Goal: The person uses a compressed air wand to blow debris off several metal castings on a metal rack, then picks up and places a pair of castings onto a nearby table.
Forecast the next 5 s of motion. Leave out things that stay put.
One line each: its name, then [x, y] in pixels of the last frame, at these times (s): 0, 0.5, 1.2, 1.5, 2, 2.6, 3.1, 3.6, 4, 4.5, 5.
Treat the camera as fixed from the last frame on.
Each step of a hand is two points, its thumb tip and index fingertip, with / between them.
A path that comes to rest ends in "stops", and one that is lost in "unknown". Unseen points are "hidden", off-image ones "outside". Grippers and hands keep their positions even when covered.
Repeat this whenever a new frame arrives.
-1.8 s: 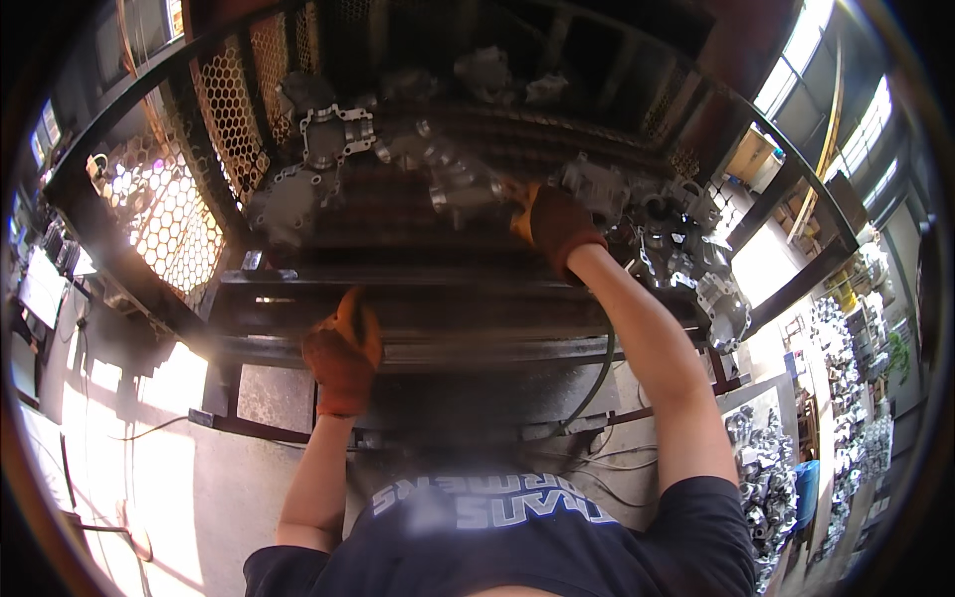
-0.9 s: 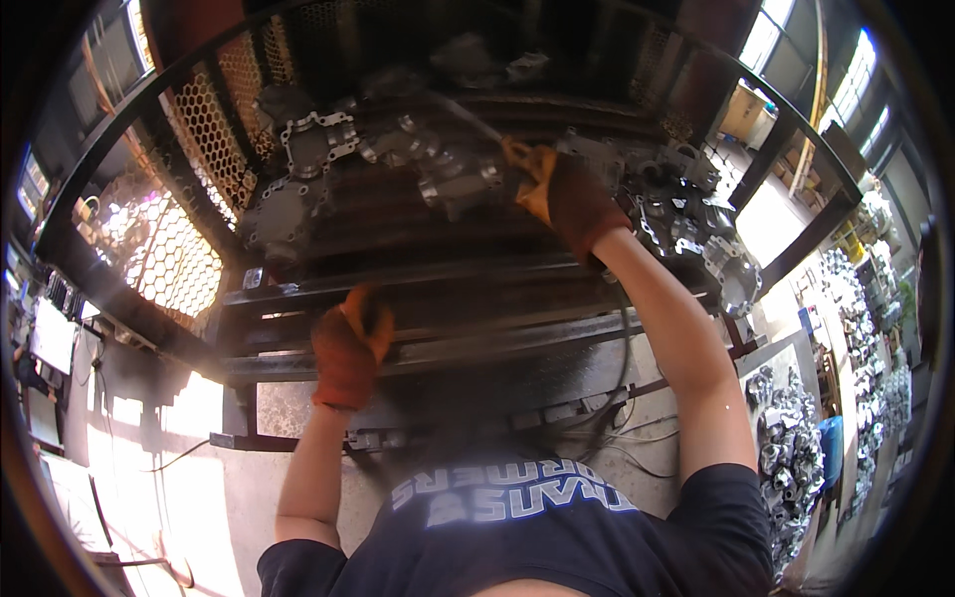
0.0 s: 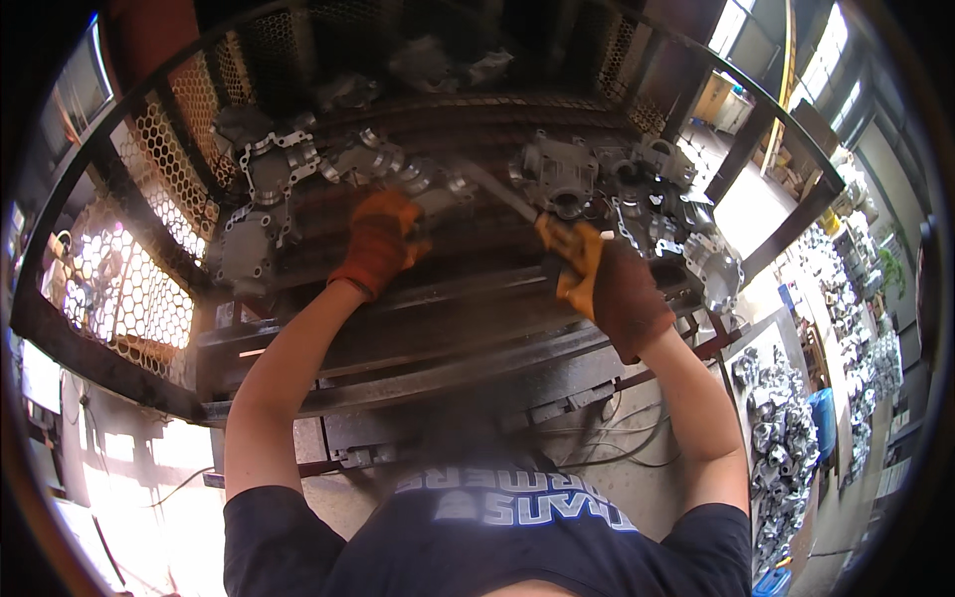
compressed air wand: [543, 224] [473, 166] [496, 239] [557, 286] [544, 345] [599, 394] [683, 374] [703, 392] [584, 265] [477, 224] [560, 253]
gray metal casting: [418, 182] [404, 179] [364, 148] [370, 151] [415, 162] [394, 162] [585, 152] [649, 204] stops
gray metal casting: [279, 164] [279, 164] [279, 164] [279, 164] [279, 164] [279, 164] [279, 164] [279, 164] [290, 151] [288, 154] [325, 147]
left hand: [423, 247]/[419, 207] [424, 227]/[428, 203] [350, 116]/[328, 114] [363, 130]/[347, 131] [380, 145]/[373, 138] [339, 190]/[343, 165] [520, 155]/[525, 136] [611, 142]/[584, 110] [281, 146]/[242, 155] [273, 138]/[256, 141] [313, 123]/[304, 129]
right hand: [560, 266]/[574, 234] [484, 213]/[507, 181] [533, 281]/[513, 231] [558, 333]/[566, 301] [558, 397]/[561, 351] [596, 433]/[604, 410] [663, 407]/[668, 383] [690, 411]/[687, 397] [592, 328]/[593, 279] [505, 265]/[512, 235] [564, 300]/[574, 262]

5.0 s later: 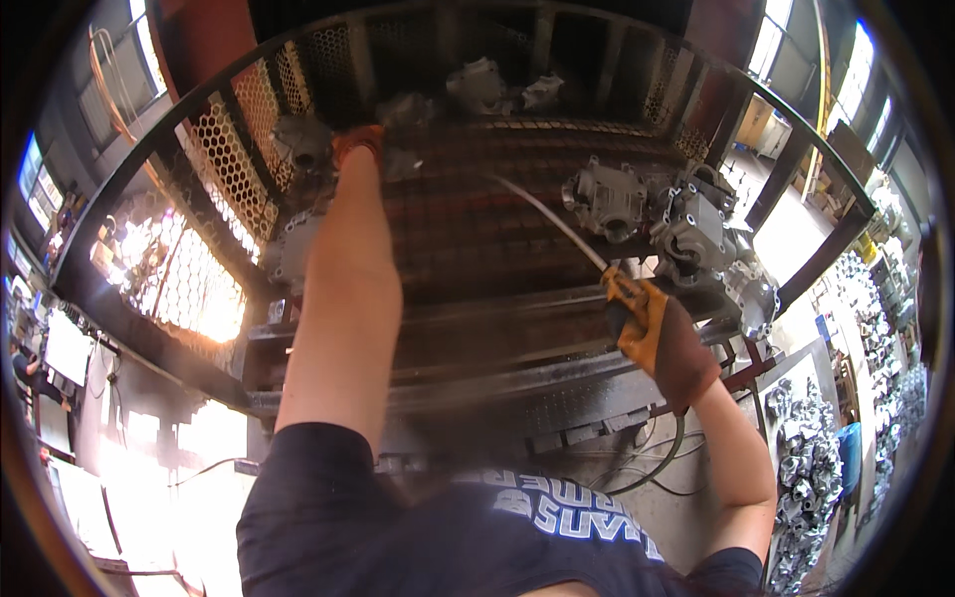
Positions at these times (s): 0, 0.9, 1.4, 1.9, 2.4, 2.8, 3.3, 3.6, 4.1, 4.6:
compressed air wand: [610, 275] [562, 239] [611, 315] [588, 307] [637, 341] [679, 383] [683, 374] [675, 345] [597, 274] [559, 295]
gray metal casting: [391, 160] [417, 170] [416, 178] [406, 141] [449, 165] [507, 129] [495, 117] [471, 194] [446, 202] [446, 202]
left hand: [380, 135]/[370, 140] [365, 165]/[367, 142] [360, 153]/[356, 146] [379, 115]/[385, 109] [538, 134]/[536, 137] [509, 114]/[503, 106] [439, 74]/[431, 68] [407, 198]/[407, 182] [366, 332]/[347, 313] [371, 333]/[357, 330]
right hand: [612, 318]/[623, 284] [575, 281]/[579, 248] [608, 344]/[608, 327] [591, 344]/[594, 325] [631, 377]/[630, 360] [668, 411]/[671, 399] [674, 423]/[676, 387] [671, 395]/[675, 355] [607, 324]/[625, 301] [570, 333]/[586, 316]

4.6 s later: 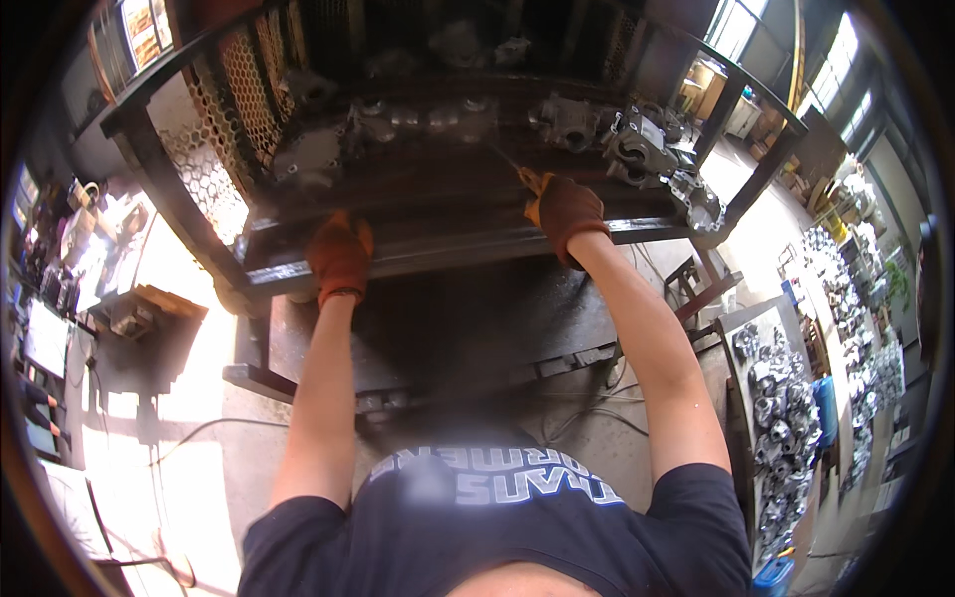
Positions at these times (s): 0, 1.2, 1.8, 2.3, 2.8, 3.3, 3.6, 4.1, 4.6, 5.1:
compressed air wand: [522, 175] [469, 167] [464, 151] [485, 151] [481, 143] [466, 151] [490, 129] [498, 151] [531, 126] [538, 159]
gray metal casting: [430, 119] [430, 119] [430, 119] [430, 119] [430, 119] [430, 119] [430, 119] [430, 119] [404, 111] [428, 93]
left hand: [361, 220]/[348, 221] [333, 236]/[320, 237] [327, 238]/[315, 234] [318, 244]/[301, 239] [302, 247]/[285, 242] [282, 254]/[271, 249] [293, 248]/[284, 242] [351, 160]/[332, 121] [348, 129]/[353, 121] [389, 80]/[397, 79]
right hand: [534, 204]/[547, 193] [481, 200]/[475, 161] [471, 180]/[476, 152] [492, 180]/[505, 156] [490, 169]/[499, 141] [484, 178]/[488, 152] [499, 170]/[504, 148] [514, 170]/[504, 141] [535, 163]/[536, 139] [548, 196]/[557, 179]

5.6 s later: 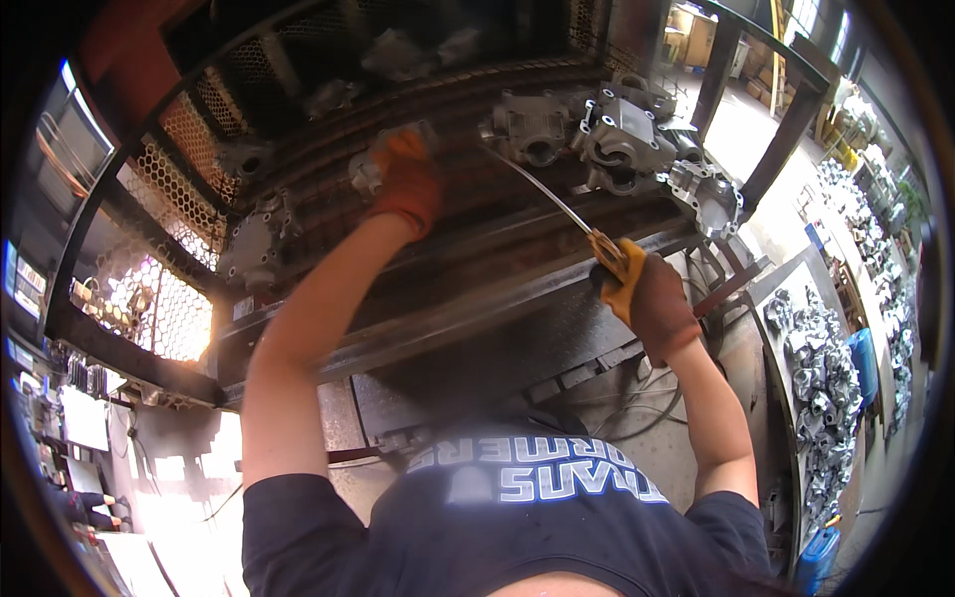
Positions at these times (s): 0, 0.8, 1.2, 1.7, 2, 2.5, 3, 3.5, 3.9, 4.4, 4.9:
compressed air wand: [592, 236] [610, 266] [484, 210] [556, 237] [666, 271] [695, 320] [652, 272] [449, 300] [373, 205] [339, 258] [358, 255]
gray metal casting: [389, 158] [378, 139] [310, 147] [345, 147] [452, 144] [528, 178] [499, 183] stops
gray metal casting: [257, 243] [257, 243] [257, 243] [257, 243] [257, 243] [257, 243] [257, 243] [257, 243] [257, 243] [259, 235] [236, 233]
left hand: [425, 184]/[411, 163] [403, 147]/[380, 129] [278, 172]/[269, 148] [349, 187]/[295, 167] [376, 135]/[418, 130] [466, 180]/[468, 165] [459, 168]/[431, 159] [331, 250]/[297, 232] [295, 270]/[247, 234] [275, 254]/[242, 224] [228, 246]/[193, 221]
right hand: [600, 280]/[614, 264] [607, 312]/[613, 291] [530, 249]/[533, 205] [582, 279]/[584, 241] [655, 309]/[656, 287] [677, 362]/[678, 337] [676, 351]/[667, 310] [490, 343]/[483, 285] [401, 253]/[404, 216] [365, 273]/[371, 227] [383, 280]/[391, 251]

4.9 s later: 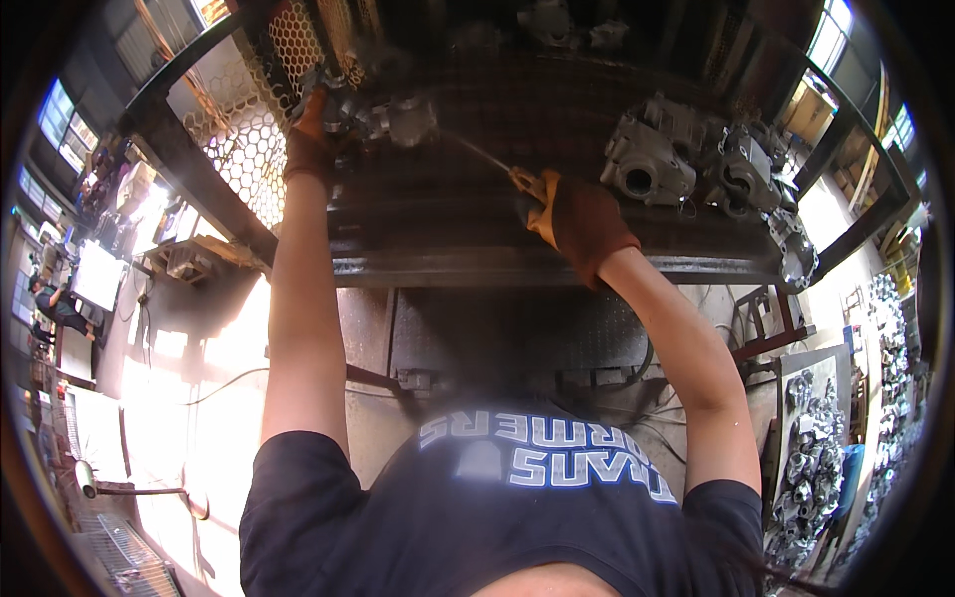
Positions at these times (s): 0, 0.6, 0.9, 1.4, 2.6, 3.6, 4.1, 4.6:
compressed air wand: [513, 173] [521, 137] [498, 169] [460, 180] [493, 220] [452, 210] [502, 116] [501, 140]
gray metal casting: [369, 116] [362, 137] [347, 153] [347, 162] [353, 158] [350, 162] [351, 154] [349, 162]
left hand: [354, 127]/[321, 91] [367, 145]/[334, 127] [358, 178]/[332, 166] [350, 177]/[341, 169] [323, 188]/[318, 168] [338, 186]/[313, 178] [309, 197]/[315, 174] [321, 198]/[314, 181]
right hand: [531, 203]/[543, 181] [532, 195]/[544, 163] [509, 231]/[521, 202] [474, 257]/[486, 224] [522, 263]/[515, 211] [481, 239]/[486, 209] [514, 166]/[514, 127] [526, 177]/[537, 150]

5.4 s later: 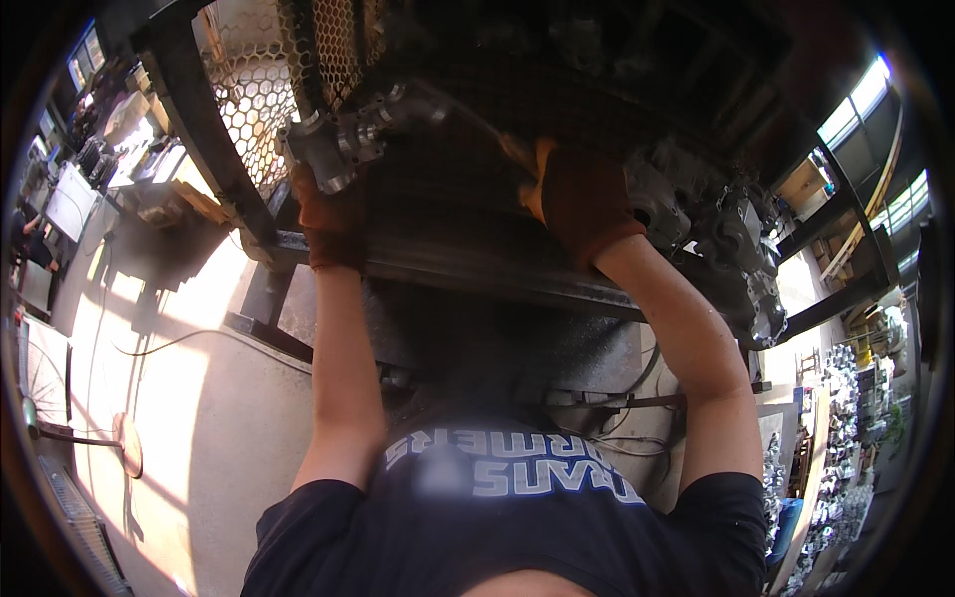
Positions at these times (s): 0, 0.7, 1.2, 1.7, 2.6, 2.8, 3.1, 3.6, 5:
compressed air wand: [506, 142] [511, 120] [507, 166] [517, 183] [552, 250] [547, 205] [561, 230] [584, 272] [519, 225]
gray metal casting: [358, 134] [352, 137] [353, 135] [364, 115] [411, 103] [403, 106] [428, 92] [430, 95] [436, 66]
left hand: [330, 163]/[318, 144] [346, 169]/[310, 160] [356, 174]/[301, 158] [335, 150]/[312, 120] [370, 85]/[343, 62] [364, 83]/[342, 70] [407, 95]/[391, 93] [412, 103]/[389, 88] [423, 55]/[431, 38]
right hand: [528, 185]/[535, 150] [520, 190]/[530, 149] [527, 210]/[538, 170] [544, 218]/[551, 172] [563, 300]/[567, 251] [548, 262]/[552, 211] [561, 282]/[576, 240] [578, 328]/[600, 280] [528, 274]/[543, 240]

